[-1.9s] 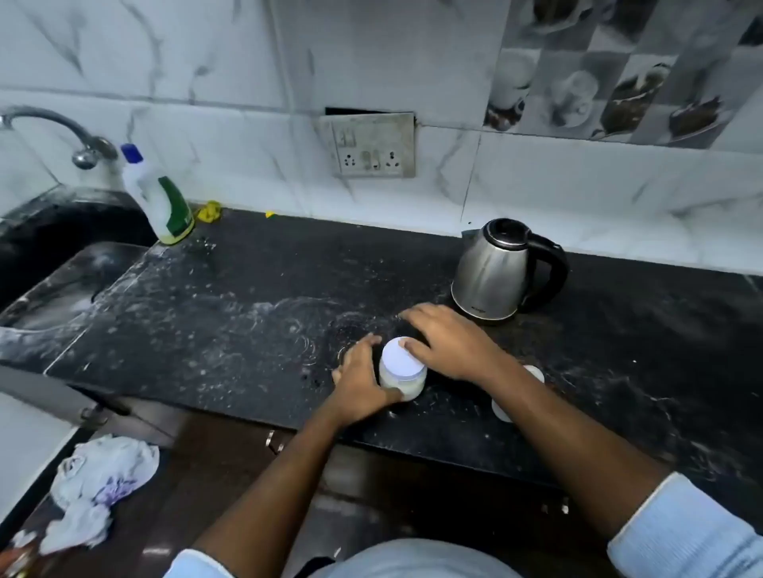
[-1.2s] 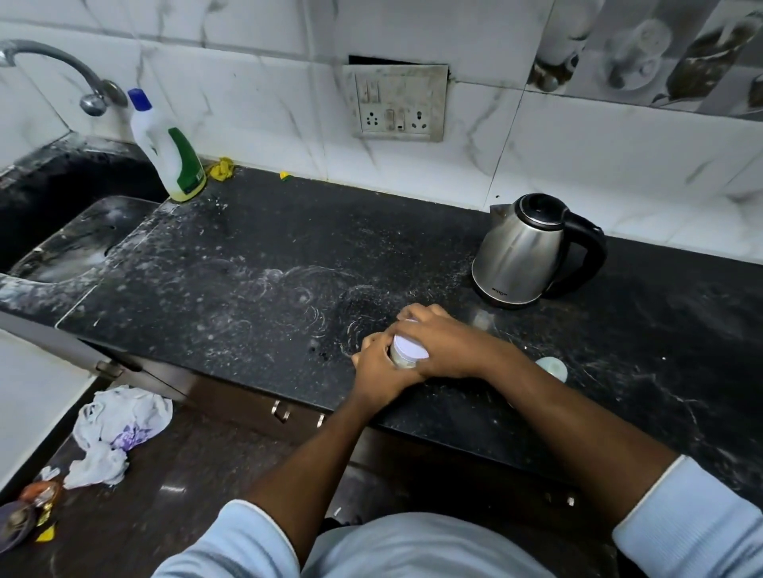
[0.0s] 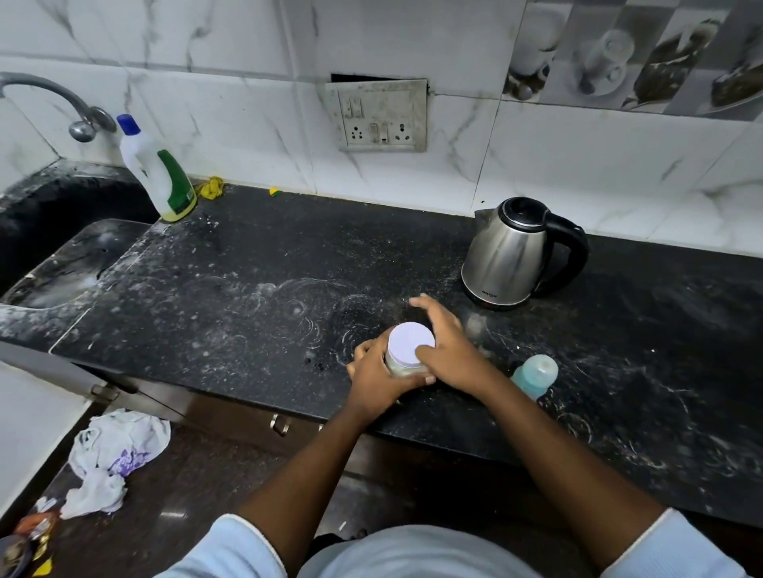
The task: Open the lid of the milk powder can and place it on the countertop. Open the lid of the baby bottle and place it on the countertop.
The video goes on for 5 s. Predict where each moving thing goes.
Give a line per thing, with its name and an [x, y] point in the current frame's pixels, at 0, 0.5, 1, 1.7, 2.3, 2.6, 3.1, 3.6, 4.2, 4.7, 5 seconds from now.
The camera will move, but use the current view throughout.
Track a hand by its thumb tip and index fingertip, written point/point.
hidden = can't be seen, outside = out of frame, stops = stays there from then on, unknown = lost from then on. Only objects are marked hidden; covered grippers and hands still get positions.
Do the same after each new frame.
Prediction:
lavender jar lid: [410, 342] [414, 347] [422, 335] [339, 344] [340, 355] stops
turquoise ring with nipple: [532, 380] [532, 380] [532, 380] [532, 380] [532, 380] [532, 380] [530, 383] [530, 385] [532, 376] [596, 358] [597, 377]
clear bottle cap: [540, 369] [540, 369] [540, 369] [540, 369] [540, 369] [540, 369] [540, 371] [531, 378] [534, 369] [592, 373] [581, 380]
left hand: [433, 381]/[402, 326] [399, 364]/[442, 329] [429, 354]/[422, 323] [352, 367]/[324, 309] [367, 381]/[336, 304] [440, 360]/[420, 294] [555, 410]/[524, 356] [538, 405]/[524, 379] [538, 405]/[523, 375] stops
right hand: [423, 355]/[409, 303] [403, 389]/[422, 331] [398, 376]/[413, 331] [399, 380]/[414, 334] [401, 382]/[413, 335] [412, 370]/[437, 325] [550, 351]/[553, 344] [542, 394]/[526, 375] [533, 390]/[525, 358] [589, 373]/[602, 354] [583, 395]/[596, 390]

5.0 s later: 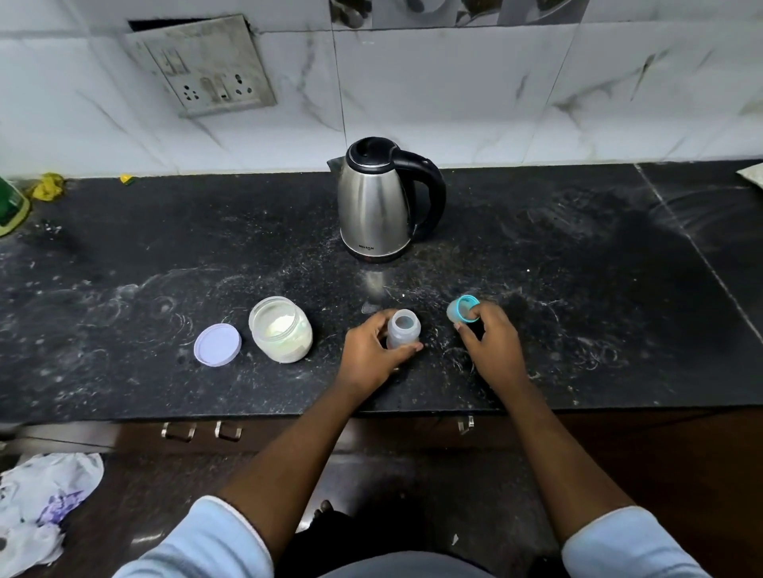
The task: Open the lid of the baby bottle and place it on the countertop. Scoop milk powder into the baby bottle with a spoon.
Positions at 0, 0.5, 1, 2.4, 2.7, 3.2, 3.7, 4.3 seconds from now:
left hand: [419, 348]/[404, 319] [419, 349]/[402, 320] [419, 351]/[404, 320] [281, 347]/[276, 337] [264, 355]/[227, 308] [297, 349]/[266, 312] stops
right hand: [461, 328]/[470, 320] [460, 329]/[465, 314] [460, 328]/[470, 302] [413, 313]/[406, 297] [338, 320]/[327, 306] [289, 314]/[286, 306] [277, 297]/[276, 295] [273, 314]/[273, 319]

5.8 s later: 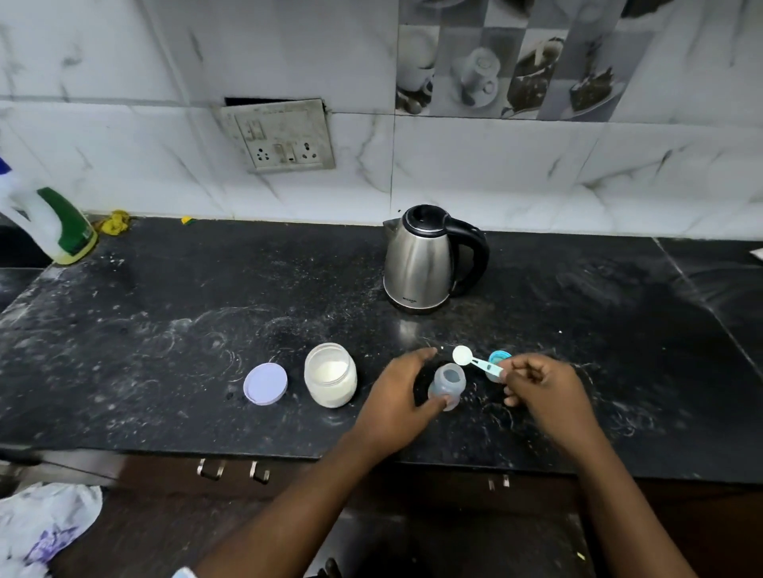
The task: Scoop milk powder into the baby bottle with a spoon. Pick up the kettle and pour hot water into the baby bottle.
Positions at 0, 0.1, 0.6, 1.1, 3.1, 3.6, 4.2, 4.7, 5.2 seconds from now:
clear baby bottle: [446, 387] [447, 386] [449, 386] [447, 388] [440, 384] [447, 385] [448, 383] [458, 333] [465, 333]
small measuring spoon: [477, 361] [478, 365] [468, 374] [469, 377] [337, 371] stops
steel electric kettle: [423, 259] [423, 259] [423, 259] [423, 259] [423, 259] [423, 257] [461, 243] [551, 259] [577, 277]
left hand: [449, 395]/[431, 348] [463, 402]/[439, 347] [461, 396]/[439, 344] [461, 396]/[437, 346] [458, 399]/[453, 373] [458, 395]/[449, 375] [460, 401]/[450, 370] [470, 351]/[459, 308] [480, 354]/[468, 307]
right hand: [506, 374]/[498, 370] [506, 378]/[500, 374] [499, 389]/[496, 377] [502, 393]/[499, 383] [389, 275]/[385, 278] [487, 223]/[464, 243] [530, 209]/[520, 215] [622, 151]/[626, 180] [630, 156]/[640, 201]

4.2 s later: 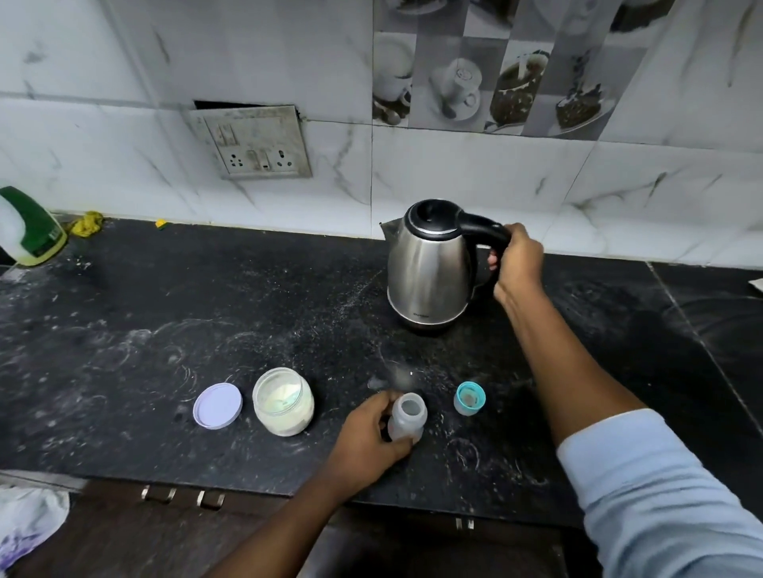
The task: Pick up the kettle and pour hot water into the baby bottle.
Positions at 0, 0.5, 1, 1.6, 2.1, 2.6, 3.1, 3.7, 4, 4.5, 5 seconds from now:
clear baby bottle: [407, 418] [412, 370] [415, 374] [418, 381] [413, 381] [411, 382] [407, 386] [408, 390] [410, 391] [410, 381] [407, 406]
steel electric kettle: [433, 265] [517, 294] [540, 318] [539, 328] [533, 328] [528, 329] [524, 336] [525, 339] [524, 339] [515, 336] [461, 293]
left hand: [417, 440]/[410, 404] [424, 389]/[415, 342] [431, 396]/[421, 343] [430, 403]/[420, 349] [426, 401]/[418, 350] [426, 403]/[414, 352] [419, 408]/[411, 357] [422, 412]/[412, 361] [425, 412]/[414, 360] [424, 401]/[413, 351] [414, 430]/[405, 388]
right hand: [505, 232]/[494, 239] [595, 180]/[598, 213] [599, 188]/[612, 237] [571, 194]/[599, 236] [564, 196]/[599, 235] [558, 193]/[599, 230] [553, 198]/[594, 236] [555, 201]/[601, 237] [556, 201]/[599, 239] [564, 203]/[595, 246] [557, 247]/[550, 254]

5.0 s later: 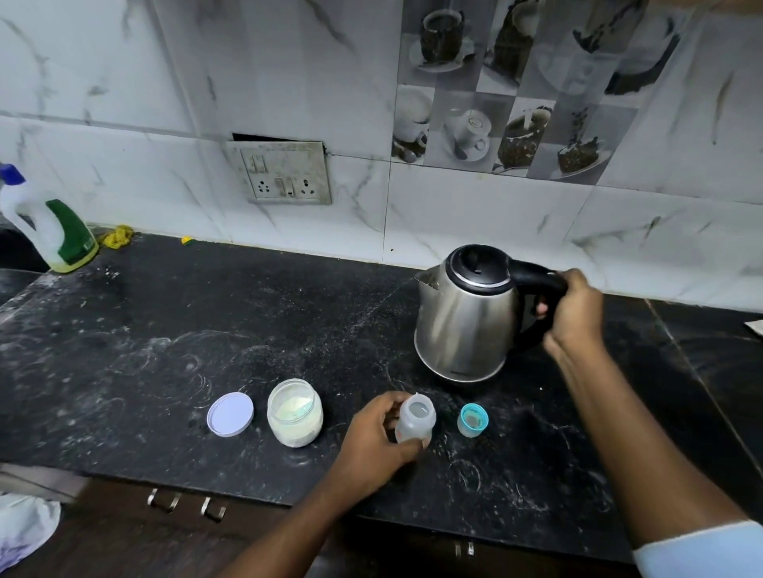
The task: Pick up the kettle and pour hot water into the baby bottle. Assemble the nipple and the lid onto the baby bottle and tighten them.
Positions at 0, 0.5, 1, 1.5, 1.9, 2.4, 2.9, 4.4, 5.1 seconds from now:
clear baby bottle: [415, 421] [418, 434] [414, 437] stops
turquoise ring with nipple: [473, 417] [473, 417] [473, 417] [473, 417] [466, 401] [465, 399] [457, 397] [432, 376] [431, 393]
clear bottle cap: [470, 429] [470, 429] [470, 429] [469, 429] [476, 415] [477, 409] [470, 403] [482, 395] [475, 430]
steel electric kettle: [470, 315] [410, 323] stops
left hand: [420, 445]/[412, 404] [429, 454]/[419, 419] [419, 457]/[412, 425] [432, 417]/[420, 385] [467, 415]/[468, 401] [458, 404]/[464, 406] [447, 403]/[442, 410] [419, 372]/[423, 385] [421, 390]/[427, 399]
right hand: [557, 278]/[551, 284] [475, 299]/[469, 303] [490, 324]/[484, 323] [464, 438]/[473, 403] [454, 422]/[467, 395] [454, 422]/[469, 382] [453, 423]/[458, 378] [473, 408]/[489, 377] [456, 418]/[467, 381]

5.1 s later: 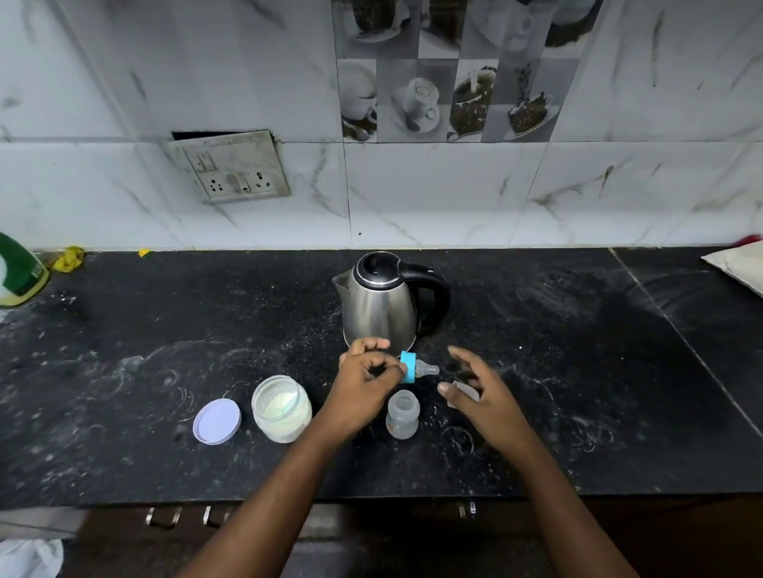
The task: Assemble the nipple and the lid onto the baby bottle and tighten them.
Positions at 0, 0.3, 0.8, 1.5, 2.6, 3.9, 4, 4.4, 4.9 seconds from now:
clear baby bottle: [403, 415] [403, 415] [399, 413] [395, 422] [395, 418] [397, 423] [398, 422] [400, 422] [419, 418]
turquoise ring with nipple: [411, 367] [420, 372] [407, 396] [401, 404] [397, 401] [405, 401] [405, 400] [405, 402] [427, 383]
clear bottle cap: [465, 392] [465, 392] [465, 392] [465, 392] [465, 392] [465, 392] [465, 392] [462, 396] [438, 355]
left hand: [402, 365]/[408, 373] [415, 368]/[421, 371] [424, 425]/[410, 393] [423, 423]/[410, 400] [416, 429]/[409, 402] [423, 428]/[406, 394] [425, 429]/[406, 394] [423, 432]/[407, 394] [443, 418]/[430, 378]
right hand: [440, 387]/[446, 350] [418, 384]/[416, 356] [419, 408]/[392, 386] [380, 410]/[416, 391] [396, 412]/[399, 386] [406, 398]/[403, 368] [452, 370]/[455, 356] [454, 420]/[456, 389] [451, 377]/[414, 349]

